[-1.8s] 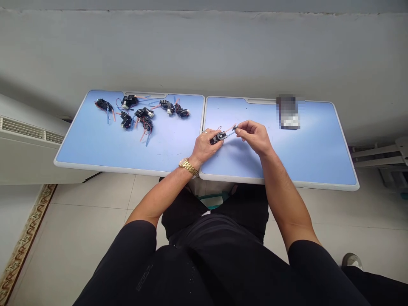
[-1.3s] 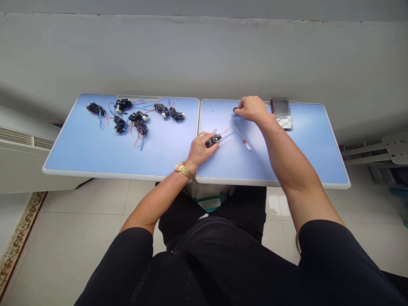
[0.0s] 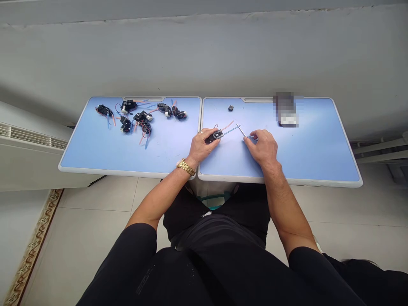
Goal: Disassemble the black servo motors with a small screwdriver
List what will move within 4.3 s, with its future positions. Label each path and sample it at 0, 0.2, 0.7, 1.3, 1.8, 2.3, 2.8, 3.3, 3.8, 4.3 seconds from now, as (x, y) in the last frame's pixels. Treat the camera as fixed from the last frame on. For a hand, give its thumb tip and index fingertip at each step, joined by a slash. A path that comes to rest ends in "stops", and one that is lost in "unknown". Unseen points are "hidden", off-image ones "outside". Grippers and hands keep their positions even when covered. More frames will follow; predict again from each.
red and blue wire lead: (228, 129) (229, 130) (228, 131) (230, 131) (233, 129) (243, 124) (273, 96) (257, 112) (258, 113) (254, 113)
right hand: (247, 138)/(249, 138) (248, 136)/(249, 136) (223, 134)/(226, 139) (224, 135)/(229, 140) (231, 132)/(235, 135) (247, 121)/(250, 126) (275, 96)/(276, 101) (263, 113)/(261, 112) (263, 115)/(265, 114) (246, 112)/(243, 106)

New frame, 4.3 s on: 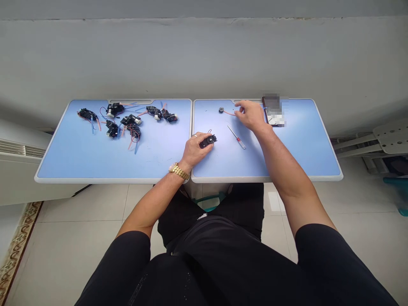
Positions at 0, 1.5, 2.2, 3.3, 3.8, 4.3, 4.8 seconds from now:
small screwdriver: (237, 138) (237, 135) (228, 135) (226, 135) (225, 134) (217, 132) (216, 131)
right hand: (236, 114)/(233, 108) (238, 139)/(241, 142) (228, 136)/(226, 135) (224, 136)/(221, 138) (223, 134)/(220, 137) (215, 130)/(218, 136) (215, 131)/(216, 134)

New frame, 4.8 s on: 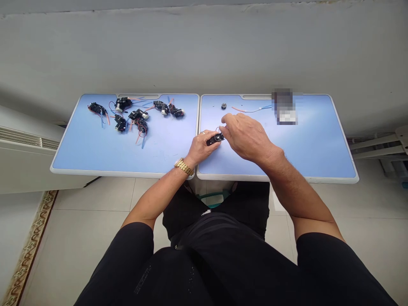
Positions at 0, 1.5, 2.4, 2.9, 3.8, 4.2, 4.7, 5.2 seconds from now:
small screwdriver: (224, 128) (228, 128) (229, 128) (228, 127) (230, 127) (230, 127) (229, 130) (232, 135)
right hand: (223, 127)/(224, 131) (229, 127)/(223, 129) (227, 128)/(226, 128) (231, 126)/(225, 128) (228, 129)/(225, 125) (229, 128)/(227, 127) (231, 127)/(228, 131) (236, 133)/(232, 138)

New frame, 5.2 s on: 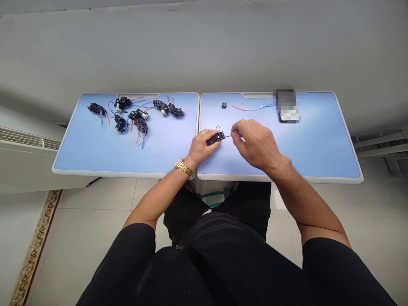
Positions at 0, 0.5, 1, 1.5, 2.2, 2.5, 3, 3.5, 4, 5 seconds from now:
right hand: (236, 133)/(233, 137) (234, 134)/(232, 143) (231, 138)/(232, 147) (226, 140)/(231, 144) (234, 137)/(228, 141) (231, 135)/(232, 143) (230, 134)/(231, 137) (232, 134)/(232, 140) (234, 134)/(230, 140) (232, 137)/(229, 135)

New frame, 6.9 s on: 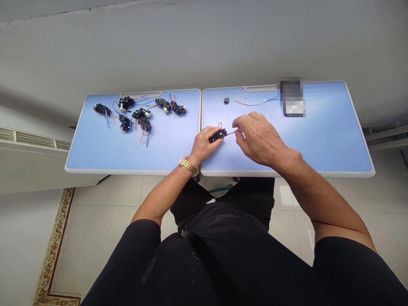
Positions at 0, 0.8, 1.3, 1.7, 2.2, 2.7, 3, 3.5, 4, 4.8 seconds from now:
small screwdriver: (235, 131) (234, 130) (239, 131) (241, 134) (238, 136) (236, 133) (233, 131) (232, 130) (232, 129) (228, 125)
right hand: (237, 131)/(231, 131) (240, 128)/(236, 134) (242, 128)/(238, 134) (241, 136)/(240, 137) (237, 136)/(236, 142) (233, 132)/(234, 136) (230, 131)/(231, 135) (230, 130)/(232, 134) (230, 129)/(232, 134) (221, 124)/(228, 127)

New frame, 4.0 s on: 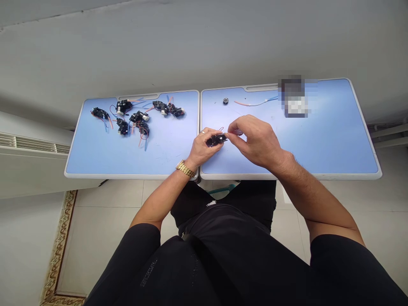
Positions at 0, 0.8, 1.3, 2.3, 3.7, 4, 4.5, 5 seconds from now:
small screwdriver: (231, 133) (227, 128) stops
right hand: (229, 133)/(231, 138) (219, 128)/(227, 131) (222, 126)/(218, 123) (222, 123)/(224, 124) (227, 126)/(219, 123) (227, 126)/(221, 126) (225, 128)/(219, 121) (226, 123)/(224, 122)

